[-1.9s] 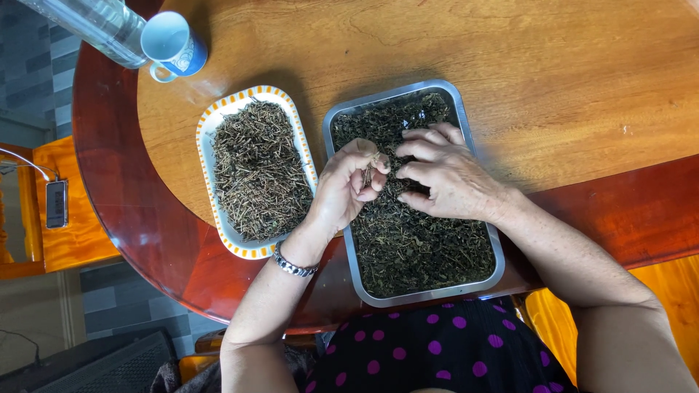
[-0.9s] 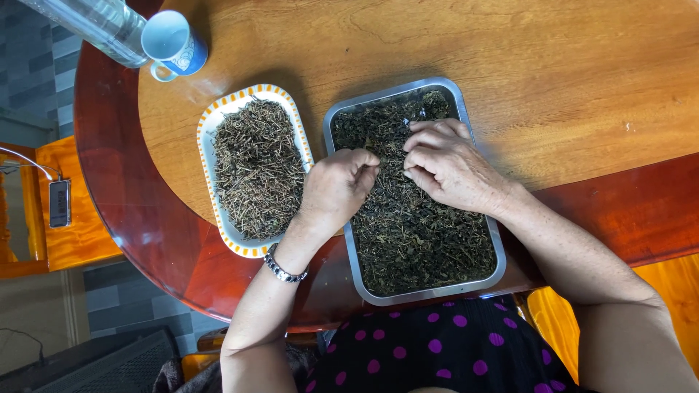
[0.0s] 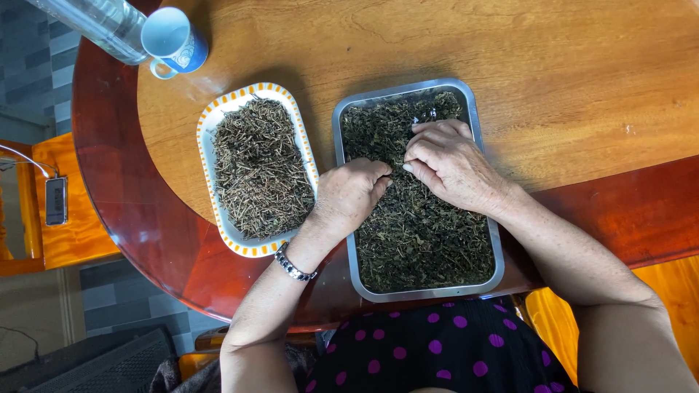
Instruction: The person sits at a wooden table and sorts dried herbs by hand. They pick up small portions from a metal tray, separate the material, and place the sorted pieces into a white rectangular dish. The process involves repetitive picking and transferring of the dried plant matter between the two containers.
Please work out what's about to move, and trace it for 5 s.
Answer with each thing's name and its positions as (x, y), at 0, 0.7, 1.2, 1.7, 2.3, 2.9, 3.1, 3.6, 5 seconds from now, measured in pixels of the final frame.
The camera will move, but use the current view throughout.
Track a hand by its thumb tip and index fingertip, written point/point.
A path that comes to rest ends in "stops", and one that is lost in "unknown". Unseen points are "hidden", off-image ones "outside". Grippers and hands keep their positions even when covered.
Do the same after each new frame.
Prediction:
left hand: (386, 182)/(388, 174) (386, 180)/(388, 176) (392, 172)/(393, 170) (400, 176)/(400, 161) (385, 153)/(384, 158) (381, 158)/(381, 151) (397, 164)/(398, 153) (399, 161)/(402, 160) (413, 181)/(424, 178)
right hand: (408, 164)/(412, 164) (408, 164)/(412, 164) (407, 159)/(409, 161) (410, 166)/(412, 167) (415, 182)/(425, 155) (415, 167)/(411, 165) (416, 170)/(411, 166) (420, 160)/(413, 165) (420, 165)/(415, 167)

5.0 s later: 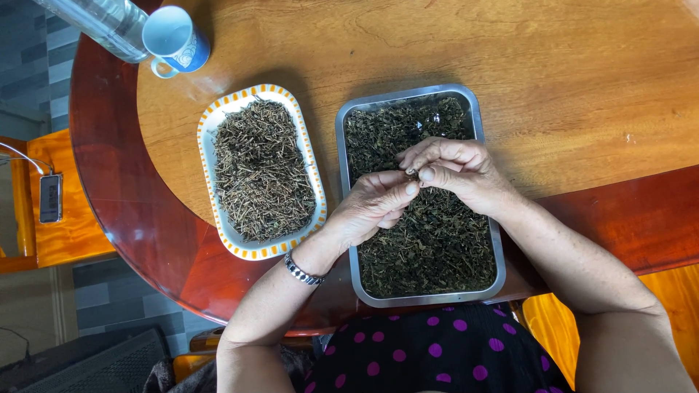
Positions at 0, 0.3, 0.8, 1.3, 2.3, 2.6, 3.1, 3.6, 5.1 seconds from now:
left hand: (416, 184)/(427, 182) (419, 184)/(424, 186) (427, 189)/(426, 187) (396, 193)/(400, 195) (329, 165)/(323, 167) (415, 222)/(420, 192) (430, 228)/(428, 198) (432, 229)/(428, 198) (417, 217)/(419, 199)
right hand: (424, 169)/(418, 171) (420, 170)/(415, 172) (425, 168)/(423, 168) (424, 152)/(426, 151) (436, 123)/(440, 118) (432, 122)/(436, 112) (437, 119)/(440, 113) (448, 111)/(456, 98) (487, 121)/(496, 115)

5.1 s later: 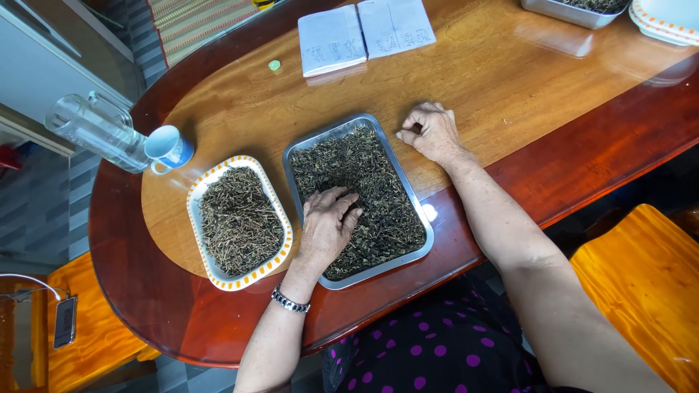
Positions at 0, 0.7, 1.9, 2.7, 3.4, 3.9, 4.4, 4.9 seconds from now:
metal tray of dried herbs: (357, 201) (357, 201) (357, 201) (362, 214) (365, 227) stops
left hand: (360, 212)/(358, 198) (357, 214)/(357, 199) (355, 209)/(348, 194) (341, 198)/(340, 192) (381, 192)/(388, 178) (347, 191)/(354, 193) (358, 199)/(364, 195) (338, 188)/(345, 181)
right hand: (399, 136)/(404, 130) (416, 106)/(424, 112) (375, 126)/(380, 130) (381, 164)/(377, 130) (381, 138)/(382, 133) stops

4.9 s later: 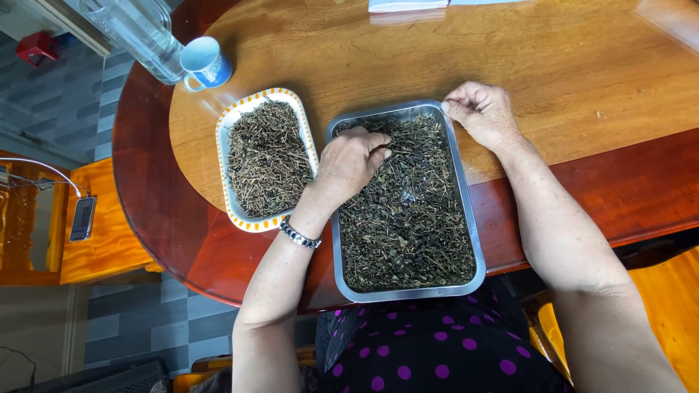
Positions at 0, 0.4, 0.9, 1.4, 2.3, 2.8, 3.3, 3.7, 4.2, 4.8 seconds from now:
left hand: (384, 151)/(392, 145) (401, 159)/(405, 147) (395, 164)/(393, 159) (399, 163)/(399, 161) (394, 145)/(403, 132) (433, 182)/(435, 182) (380, 139)/(386, 140) (379, 157)/(383, 152) (386, 169)/(393, 167) (389, 187)/(397, 186)

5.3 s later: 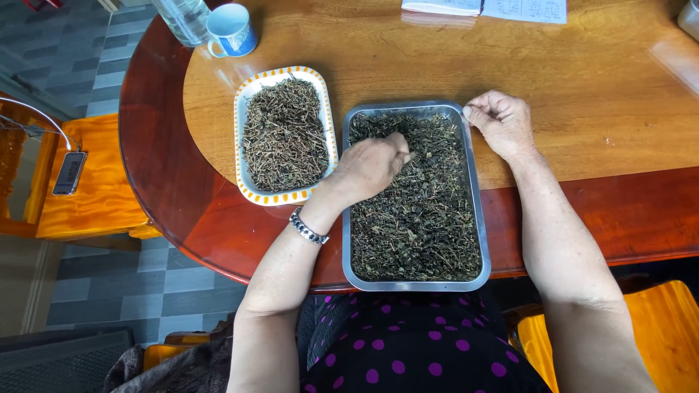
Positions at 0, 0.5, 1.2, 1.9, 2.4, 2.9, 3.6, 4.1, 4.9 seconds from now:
left hand: (404, 156)/(404, 163) (400, 138)/(401, 146) (391, 124)/(400, 130) (424, 153)/(428, 134) (417, 126)/(417, 127) (377, 113)/(382, 103) (383, 156)/(378, 154) (405, 134)/(409, 142) (391, 123)/(387, 125)
right hand: (465, 107)/(466, 107) (442, 120)/(444, 112) (410, 175)/(410, 179) (426, 151)/(425, 149) (425, 142)/(422, 142) stops

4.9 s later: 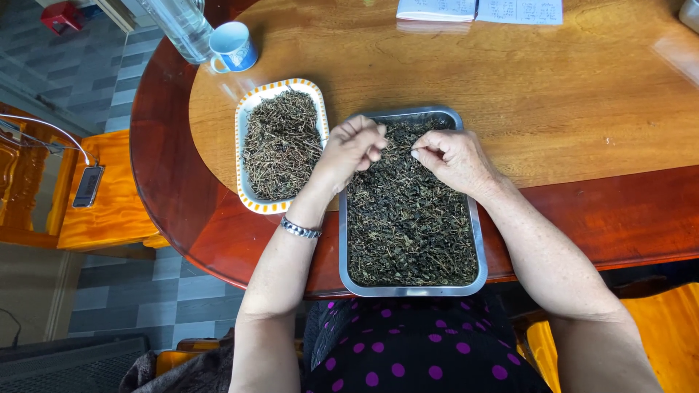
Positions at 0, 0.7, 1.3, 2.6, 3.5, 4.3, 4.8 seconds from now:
left hand: (385, 133)/(381, 136) (395, 156)/(404, 140) (396, 165)/(401, 157) (392, 152)/(399, 138) (405, 160)/(411, 154) (404, 151)/(412, 149) (420, 169)/(413, 156)
right hand: (417, 152)/(414, 150) (417, 148)/(414, 143) (418, 147)/(414, 143) (417, 142)/(414, 142) (417, 142)/(413, 145) (413, 145)/(422, 160) (415, 143)/(425, 159)

